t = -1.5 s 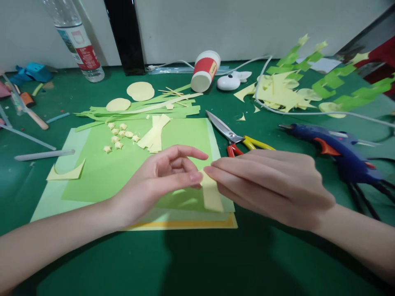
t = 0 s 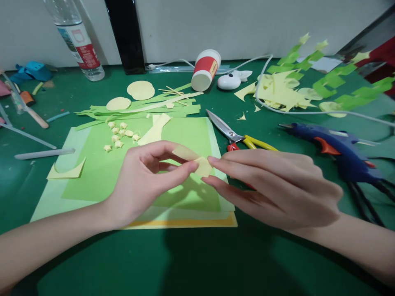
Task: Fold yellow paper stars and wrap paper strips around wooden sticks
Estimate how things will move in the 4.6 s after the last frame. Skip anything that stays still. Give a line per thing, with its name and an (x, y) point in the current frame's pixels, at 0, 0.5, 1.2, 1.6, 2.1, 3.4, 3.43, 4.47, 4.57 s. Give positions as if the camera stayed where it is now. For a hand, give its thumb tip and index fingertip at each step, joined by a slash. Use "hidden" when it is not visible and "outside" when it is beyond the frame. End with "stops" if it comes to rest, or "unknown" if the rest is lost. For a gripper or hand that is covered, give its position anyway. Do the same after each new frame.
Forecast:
yellow paper strip folded into a star: (202, 167) (209, 167) (203, 165) (204, 167) (203, 165) (192, 165) (192, 164) (197, 167) (198, 169)
scissors with red and yellow handles: (235, 138) (235, 138) (235, 138) (235, 138) (235, 138) (235, 138) (242, 135) hidden hidden
left hand: (199, 166)/(198, 163) (194, 165)/(213, 164) (198, 166)/(199, 153) (202, 174)/(205, 161) (203, 172)/(206, 168) (196, 171)/(192, 188) (196, 171)/(192, 188) (201, 173)/(201, 192) (202, 175)/(203, 196)
right hand: (207, 176)/(208, 178) (214, 172)/(208, 170) (213, 168)/(213, 171) (210, 174)/(219, 181) (208, 174)/(212, 179) (240, 157)/(240, 147) (245, 159)/(245, 147) (287, 162)/(263, 131) unknown

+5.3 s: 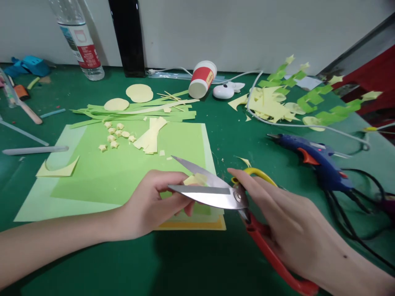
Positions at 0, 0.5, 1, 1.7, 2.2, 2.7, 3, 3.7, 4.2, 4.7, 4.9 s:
yellow paper strip folded into a star: (195, 180) (193, 179) (196, 183) (201, 194) (208, 197) (209, 200) (210, 209) (210, 196) stops
scissors with red and yellow handles: (238, 197) (238, 193) (245, 154) (244, 148) stops
left hand: (194, 195)/(197, 212) (197, 189)/(200, 208) (200, 188)/(196, 213) (205, 202)/(199, 222) (209, 200)/(199, 214) (209, 206)/(194, 217) (209, 209)/(194, 220) (203, 194)/(206, 204) (206, 199)/(198, 208) (204, 193)/(199, 214) (203, 198)/(196, 216)
right hand: (251, 207)/(229, 174) (258, 204)/(235, 179) (239, 166)/(251, 157) (228, 196)/(218, 183) (209, 202)/(207, 198) (211, 202)/(206, 202) (211, 206)/(208, 209) (213, 195)/(212, 198) (213, 196)/(206, 195) stops

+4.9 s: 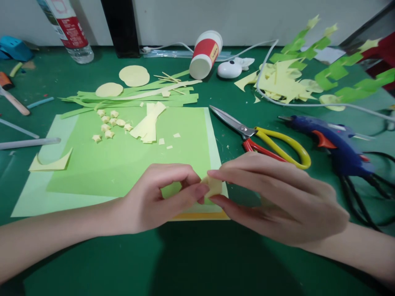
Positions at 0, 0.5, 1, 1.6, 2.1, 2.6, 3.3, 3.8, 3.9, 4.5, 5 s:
yellow paper strip folded into a star: (212, 187) (209, 183) (203, 184) (203, 184) (202, 177) (200, 176) (204, 193) (200, 187) (203, 174) (201, 182) (198, 184)
left hand: (206, 190)/(198, 210) (201, 184)/(204, 200) (194, 190)/(192, 201) (204, 188)/(192, 209) (197, 178)/(196, 198) (198, 179)/(197, 198) (206, 192)/(185, 205) (200, 181)/(190, 199) (198, 178)/(188, 198) (198, 181)/(182, 200) (206, 187)/(189, 202)
right hand: (215, 186)/(209, 185) (215, 184)/(210, 183) (204, 186)/(212, 190) (202, 190)/(216, 208) (206, 185)/(207, 176) (206, 183)/(198, 181) (206, 191)/(220, 203) (196, 199)/(208, 202) (197, 189)/(209, 198) (205, 195)/(198, 181) (205, 189)/(194, 182)

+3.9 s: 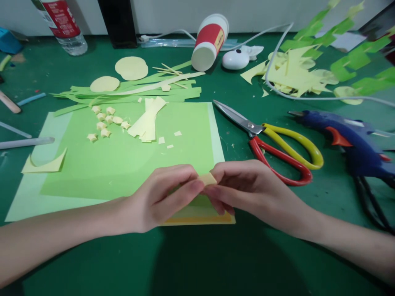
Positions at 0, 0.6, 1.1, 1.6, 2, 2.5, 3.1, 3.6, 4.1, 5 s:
yellow paper strip folded into a star: (207, 179) (206, 189) (201, 191) (209, 193) (211, 193) (214, 191) (215, 192) (216, 200) (215, 207) (219, 190)
left hand: (202, 184)/(191, 205) (203, 189)/(185, 208) (211, 195)/(191, 209) (206, 190)/(198, 213) (206, 187)/(200, 211) (208, 201)/(194, 195) (199, 184)/(193, 194) (197, 195)/(193, 201) unknown
right hand: (201, 196)/(213, 206) (210, 203)/(203, 189) (209, 196)/(198, 191) (212, 201)/(203, 189) (212, 206)/(206, 188) (215, 205)/(209, 187) (213, 201)/(205, 190) (215, 210)/(201, 204) (217, 215)/(204, 209) (224, 197)/(212, 187)

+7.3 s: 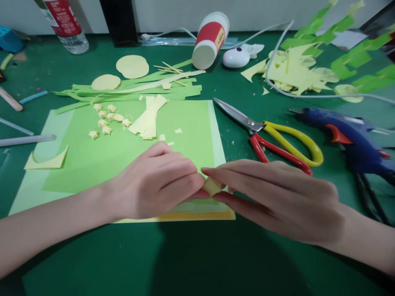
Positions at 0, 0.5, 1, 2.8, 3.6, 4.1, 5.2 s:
yellow paper strip folded into a star: (212, 186) (211, 189) (210, 207) (210, 204) (214, 201) (210, 198) (211, 194)
left hand: (203, 182)/(186, 191) (197, 189)/(192, 192) (202, 210)/(193, 218) (205, 216)/(192, 216) (198, 198)/(194, 199) (200, 204)/(190, 207) (205, 193)/(189, 195)
right hand: (222, 190)/(205, 180) (230, 192)/(207, 187) unknown

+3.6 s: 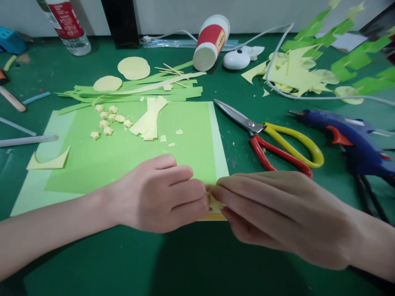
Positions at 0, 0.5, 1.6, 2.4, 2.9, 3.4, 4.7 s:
yellow paper strip folded into a star: (215, 202) (210, 199) (212, 195) (206, 196) (207, 195) (202, 181) (130, 119)
left hand: (199, 198)/(195, 200) (201, 205)/(191, 208) (206, 194)/(190, 196) (186, 193)/(177, 205) (203, 195)/(193, 198) (201, 187)/(191, 186) (189, 208)/(174, 210)
right hand: (228, 209)/(214, 207) (225, 207)/(214, 207) (228, 201)/(228, 201) (221, 203)/(220, 209) (216, 196)/(214, 205) (215, 183)/(216, 193) (112, 97)/(115, 91)

